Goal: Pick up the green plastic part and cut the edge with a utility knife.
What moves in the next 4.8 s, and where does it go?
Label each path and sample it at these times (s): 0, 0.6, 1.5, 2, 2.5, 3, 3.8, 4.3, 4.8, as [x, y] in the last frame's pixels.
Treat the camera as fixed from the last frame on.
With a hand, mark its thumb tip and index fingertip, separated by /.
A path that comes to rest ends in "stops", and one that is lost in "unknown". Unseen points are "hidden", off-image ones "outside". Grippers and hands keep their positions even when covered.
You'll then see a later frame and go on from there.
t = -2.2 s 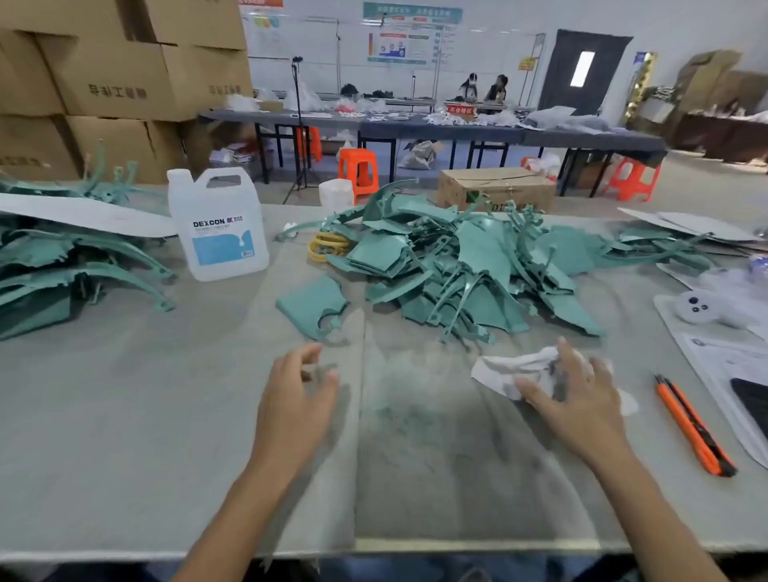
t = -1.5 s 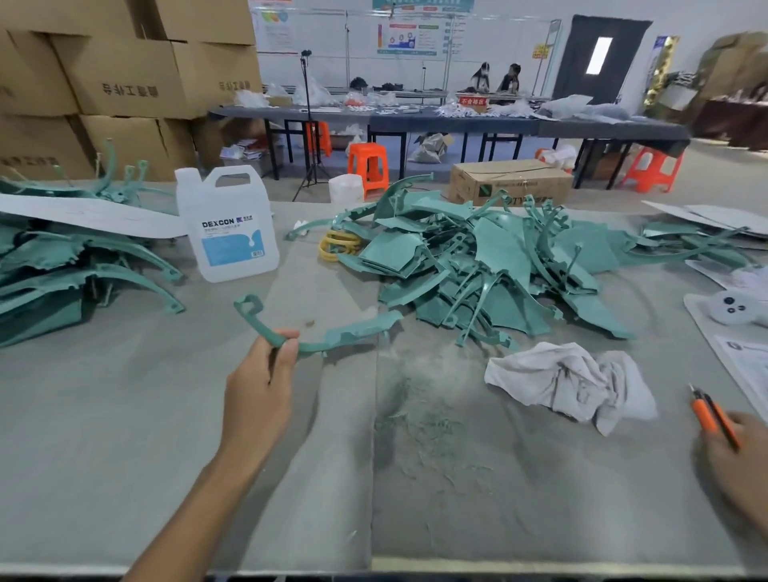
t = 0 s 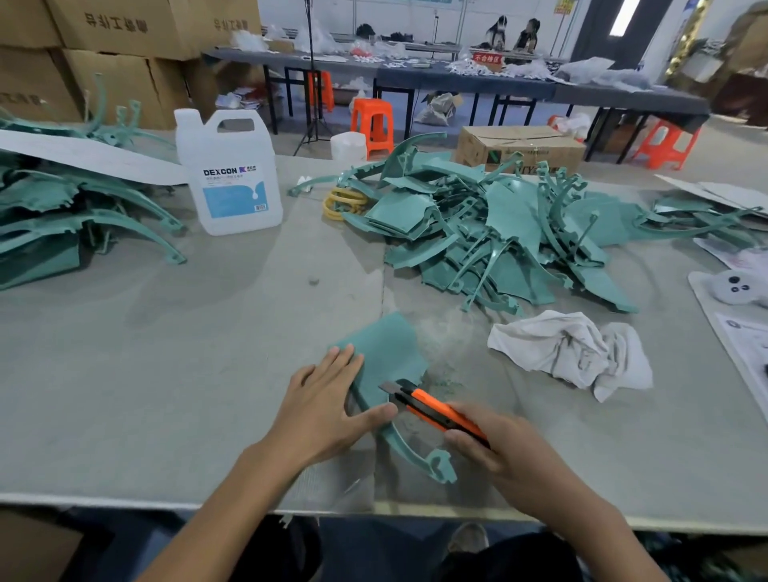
green plastic part with curved arm: [384, 362] [386, 362] [383, 362] [374, 378] [377, 377] [379, 377] [376, 377] [376, 364] [377, 362]
orange and black utility knife: [434, 410] [438, 402] [432, 399] [443, 385] [438, 391] [445, 388] [443, 387] [456, 392] [448, 390]
left hand: [392, 405]/[359, 347] [394, 408]/[359, 348] [395, 406]/[358, 347] [401, 415]/[349, 389] [399, 414]/[360, 348] [400, 413]/[360, 348] [399, 395]/[362, 350] [390, 397]/[367, 342] [390, 397]/[368, 340]
right hand: [447, 432]/[438, 419] [450, 410]/[454, 404] [435, 409]/[446, 405] [454, 401]/[455, 400] [451, 403]/[449, 399] [456, 399]/[458, 400] [456, 401]/[459, 402] [471, 404]/[468, 398] [462, 401]/[455, 390]

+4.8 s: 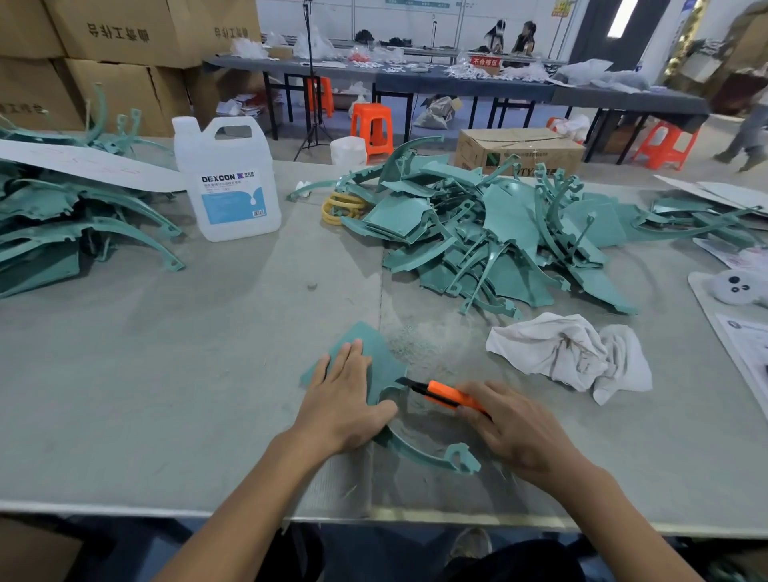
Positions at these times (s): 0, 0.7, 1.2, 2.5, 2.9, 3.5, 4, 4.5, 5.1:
green plastic part with curved arm: [374, 366] [373, 366] [373, 365] [372, 363] [358, 348] [353, 337] [367, 313] [360, 321] [359, 317]
orange and black utility knife: [445, 394] [442, 379] [446, 375] [461, 364] [465, 358] [452, 368] [445, 343] [433, 348] [428, 347]
left hand: [388, 401]/[365, 344] [388, 401]/[364, 343] [388, 401]/[365, 344] [377, 417]/[377, 358] [382, 398]/[369, 368] [357, 375]/[352, 361] [353, 356]/[357, 340] [350, 364]/[358, 339] [353, 357]/[358, 334]
right hand: [460, 404]/[453, 394] [456, 389]/[454, 387] [458, 384]/[459, 385] [469, 368]/[472, 376] [476, 376]/[477, 371] [468, 383]/[470, 381] [457, 353]/[456, 346] [445, 358]/[443, 346] [442, 359]/[444, 344]

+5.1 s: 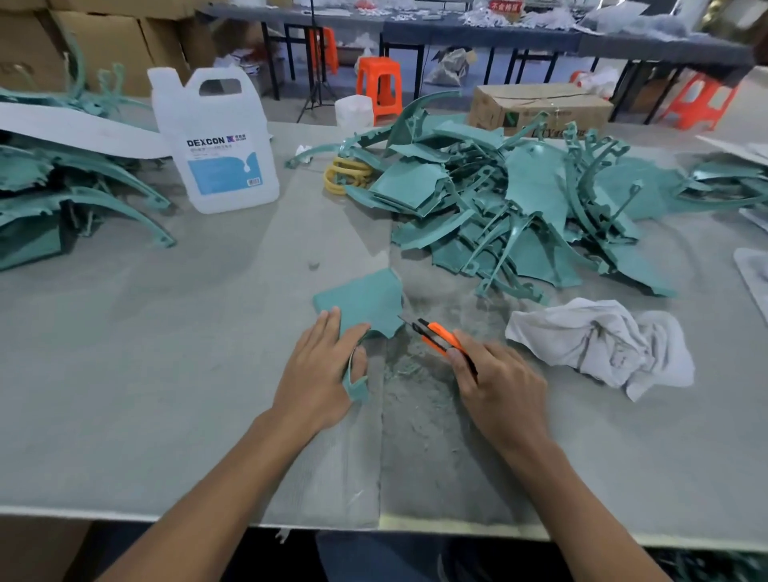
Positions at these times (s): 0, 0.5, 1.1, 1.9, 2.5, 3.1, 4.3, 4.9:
green plastic part with curved arm: [364, 306] [362, 310] [359, 302] [360, 308] [384, 329] [396, 308] [403, 305] [415, 268]
orange and black utility knife: [440, 340] [446, 329] [432, 311] [436, 292] [471, 288] [444, 278] [459, 287] [477, 301]
left hand: [357, 351]/[363, 324] [352, 356]/[362, 325] [338, 343]/[354, 313] [334, 340]/[354, 314] [338, 358]/[351, 365] [392, 299]/[395, 297] [394, 308]/[378, 324] [412, 277]/[395, 299]
right hand: [456, 354]/[459, 337] [462, 339]/[460, 325] [442, 323]/[437, 299] [443, 304]/[436, 295] [436, 269]/[437, 289] [456, 275]/[446, 309] [461, 283]/[470, 307] [467, 263]/[454, 290]

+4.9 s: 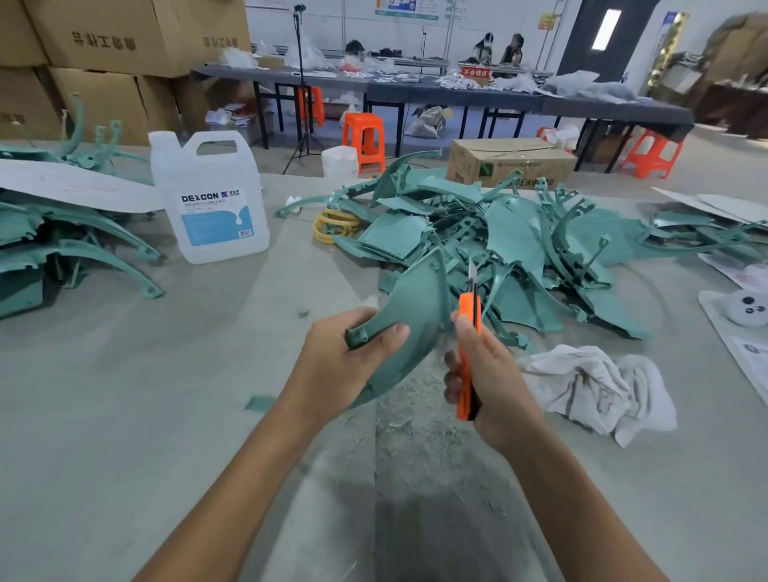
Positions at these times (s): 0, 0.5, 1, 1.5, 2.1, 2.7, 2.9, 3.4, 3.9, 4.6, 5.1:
green plastic part with curved arm: [408, 318] [365, 345] [339, 355] [332, 357] [332, 360] [333, 354] [335, 354] [334, 354] [328, 366] [354, 371] [314, 374]
orange and black utility knife: [468, 348] [399, 359] [387, 387] [365, 421] [360, 378] [368, 430] [369, 386] [372, 393] [374, 428] [442, 393] [382, 452]
left hand: [405, 328]/[389, 349] [364, 354]/[382, 354] [332, 357]/[334, 368] [327, 356]/[327, 369] [326, 357]/[334, 366] [326, 356]/[327, 372] [328, 355]/[333, 366] [329, 354]/[335, 364] [324, 357]/[321, 372] [292, 338]/[294, 326] [331, 409]/[330, 401]
right hand: [458, 313]/[445, 337] [388, 318]/[374, 355] [378, 364]/[384, 321] [355, 390]/[343, 383] [357, 343]/[342, 335] [357, 394]/[347, 379] [365, 358]/[360, 328] [368, 363]/[370, 332] [368, 402]/[355, 390] [405, 379]/[416, 379] [335, 436]/[339, 438]

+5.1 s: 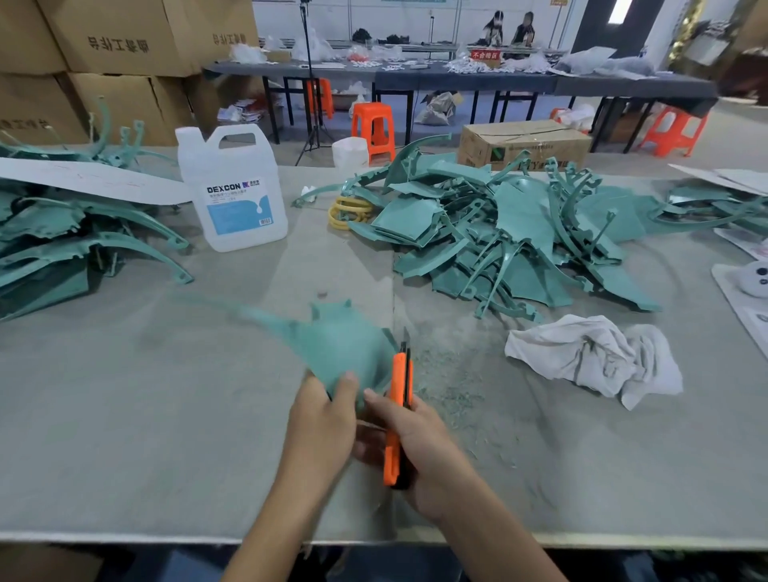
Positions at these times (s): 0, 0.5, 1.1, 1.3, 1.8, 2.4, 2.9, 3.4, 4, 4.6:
green plastic part with curved arm: [336, 342] [309, 335] [310, 362] [306, 364] [306, 369] [254, 372] [247, 373] [264, 363] [291, 379] [257, 401]
orange and black utility knife: [400, 410] [449, 412] [363, 391] [356, 388] [359, 372] [320, 308] [303, 286] [346, 281] [351, 383] [360, 317]
left hand: [353, 371]/[351, 366] [290, 347]/[292, 341] [311, 375]/[313, 398] [313, 372]/[310, 401] [308, 380]/[292, 423] [253, 377]/[266, 368] [243, 381]/[256, 366] [269, 368]/[277, 376] [296, 388]/[295, 409] [265, 408]/[270, 394]
right hand: [357, 397]/[360, 399] [429, 381]/[428, 398] [370, 405]/[362, 359] [364, 403]/[356, 353] [367, 389]/[358, 348] [326, 308]/[314, 301] [311, 285]/[303, 290] [350, 283]/[338, 278] [360, 399]/[337, 368] [366, 329]/[349, 298]

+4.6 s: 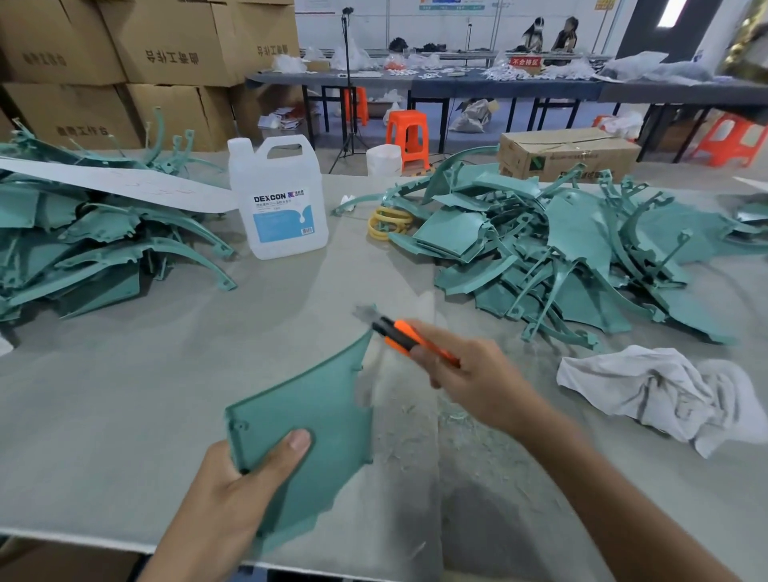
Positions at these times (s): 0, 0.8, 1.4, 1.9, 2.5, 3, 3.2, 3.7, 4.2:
green plastic part with curved arm: [306, 426] [408, 431] [375, 479] [277, 462] [234, 431] [228, 442] [228, 440] [271, 408] [281, 404]
orange and black utility knife: [412, 341] [492, 339] [482, 364] [472, 412] [457, 420] [445, 416] [464, 408] [465, 377] [470, 388]
left hand: [315, 435]/[318, 418] [375, 484]/[395, 438] [408, 383]/[407, 365] [419, 335]/[424, 358] [407, 375]/[386, 385] [403, 373]/[383, 386] [411, 381]/[390, 392] [396, 397]/[400, 388] [376, 432]/[383, 423]
right hand: [417, 354]/[401, 321] [454, 332]/[471, 335] [444, 360]/[456, 352] [444, 390]/[444, 394] [449, 398]/[441, 361] [441, 399]/[422, 377] [442, 379]/[444, 392] [438, 362]/[446, 378] [474, 389]/[459, 368]

